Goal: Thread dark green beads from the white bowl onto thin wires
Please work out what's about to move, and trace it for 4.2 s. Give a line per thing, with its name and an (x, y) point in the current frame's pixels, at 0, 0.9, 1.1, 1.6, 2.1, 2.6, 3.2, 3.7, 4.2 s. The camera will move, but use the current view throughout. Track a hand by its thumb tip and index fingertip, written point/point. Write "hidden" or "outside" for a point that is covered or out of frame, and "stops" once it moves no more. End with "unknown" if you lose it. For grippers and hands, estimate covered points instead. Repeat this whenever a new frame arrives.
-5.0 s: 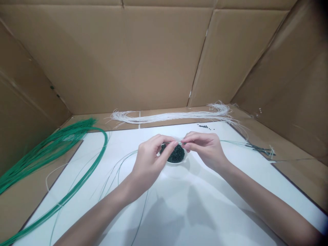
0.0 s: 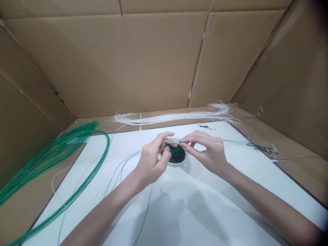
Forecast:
thin green wire strand: (150, 197) (150, 193) (151, 193) (153, 188) (154, 189) (153, 188) (147, 198) stops
left hand: (167, 148)/(174, 136) (169, 148)/(176, 142) (172, 149)/(178, 145) (168, 141)/(171, 146) (162, 134)/(166, 140) (165, 137)/(166, 142) (175, 142)/(177, 150) (177, 144)/(181, 152) (175, 145)/(179, 149)
right hand: (185, 145)/(182, 146) (179, 144)/(177, 147) (180, 146)/(177, 148) (176, 146)/(174, 152) (175, 155)/(173, 158) (175, 147)/(174, 149) (184, 140)/(180, 143) (183, 143)/(179, 146) (183, 144)/(177, 146)

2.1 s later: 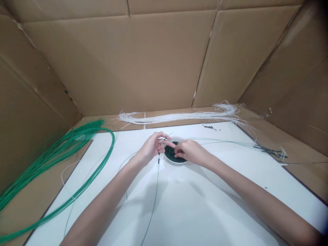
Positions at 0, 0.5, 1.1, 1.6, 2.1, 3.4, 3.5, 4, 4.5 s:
thin green wire strand: (157, 186) (156, 185) (151, 194) (150, 194) (149, 195) stops
left hand: (166, 133)/(169, 139) (169, 136)/(170, 141) (179, 142)/(181, 149) (181, 144)/(184, 151) (179, 145)/(182, 149) (178, 146)/(180, 151) (178, 146)/(180, 151) (178, 147)/(181, 152) (178, 146)/(181, 147)
right hand: (178, 154)/(177, 157) (178, 147)/(177, 149) (188, 139)/(183, 142) (187, 143)/(182, 145) (186, 144)/(181, 145) (186, 146)/(182, 146) (186, 146)/(183, 146) (186, 146)/(183, 147) (184, 147)/(185, 148)

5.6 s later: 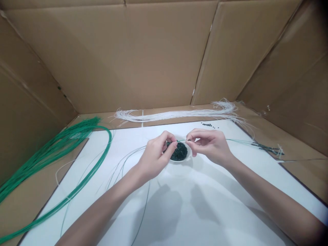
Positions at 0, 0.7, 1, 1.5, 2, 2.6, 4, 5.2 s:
thin green wire strand: (148, 195) (147, 195) (147, 196) (147, 197) (146, 198) (149, 193) (144, 198) (140, 202)
right hand: (187, 143)/(189, 147) (187, 143)/(187, 143) (187, 144)/(188, 143) (188, 144)/(188, 143) (185, 146)/(185, 146) (183, 145)/(181, 147) (186, 141)/(182, 138) (185, 143)/(184, 143)

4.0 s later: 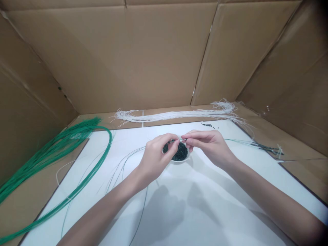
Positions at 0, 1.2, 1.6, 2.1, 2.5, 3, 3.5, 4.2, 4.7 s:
thin green wire strand: (146, 198) (141, 202) (142, 200) (143, 200) (143, 200) (143, 200) (145, 198) (143, 195) (140, 204)
left hand: (177, 143)/(179, 146) (177, 145)/(178, 147) (177, 145)/(178, 147) (177, 146)/(179, 147) (178, 147)/(180, 148) (177, 147)/(179, 148) (171, 150)/(180, 144) (173, 146)/(176, 134) (172, 134)/(179, 140)
right hand: (187, 141)/(183, 139) (186, 144)/(185, 143) (187, 143)/(183, 142) (185, 144)/(183, 144) (185, 144)/(185, 144) (185, 145)/(183, 144) (180, 144)/(179, 144) (175, 141)/(171, 140) (177, 147)/(176, 148)

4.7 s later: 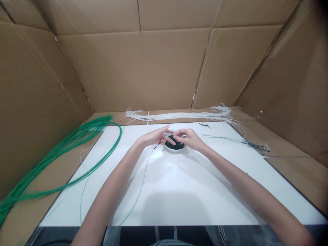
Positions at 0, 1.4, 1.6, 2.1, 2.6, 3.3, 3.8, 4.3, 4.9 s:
thin green wire strand: (144, 176) (144, 173) (143, 172) (141, 173) (141, 175) (140, 177) (140, 172) stops
left hand: (171, 125)/(177, 133) (171, 135)/(173, 137) (168, 135)/(169, 137) (169, 136)/(170, 138) (169, 139)/(170, 140) (164, 139)/(167, 136) (169, 137)/(170, 139) (172, 137)/(173, 141) (172, 138)/(173, 141)
right hand: (174, 137)/(174, 139) (176, 135)/(174, 134) (175, 147)/(173, 145) (174, 139)/(171, 141) (175, 136)/(173, 136) (177, 134)/(173, 136) (176, 135)/(174, 136) stops

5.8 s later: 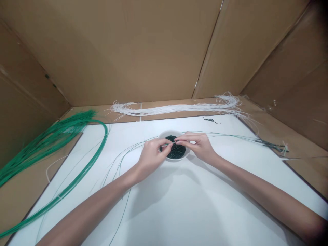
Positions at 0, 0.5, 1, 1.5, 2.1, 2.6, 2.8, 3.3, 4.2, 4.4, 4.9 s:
left hand: (171, 145)/(174, 147) (173, 145)/(173, 144) (170, 142)/(169, 150) (173, 145)/(171, 153) (173, 145)/(171, 153) (173, 145)/(171, 153) (173, 145)/(171, 153) (173, 145)/(172, 154) (173, 145)/(171, 153) (174, 145)/(172, 153) (176, 144)/(176, 145)

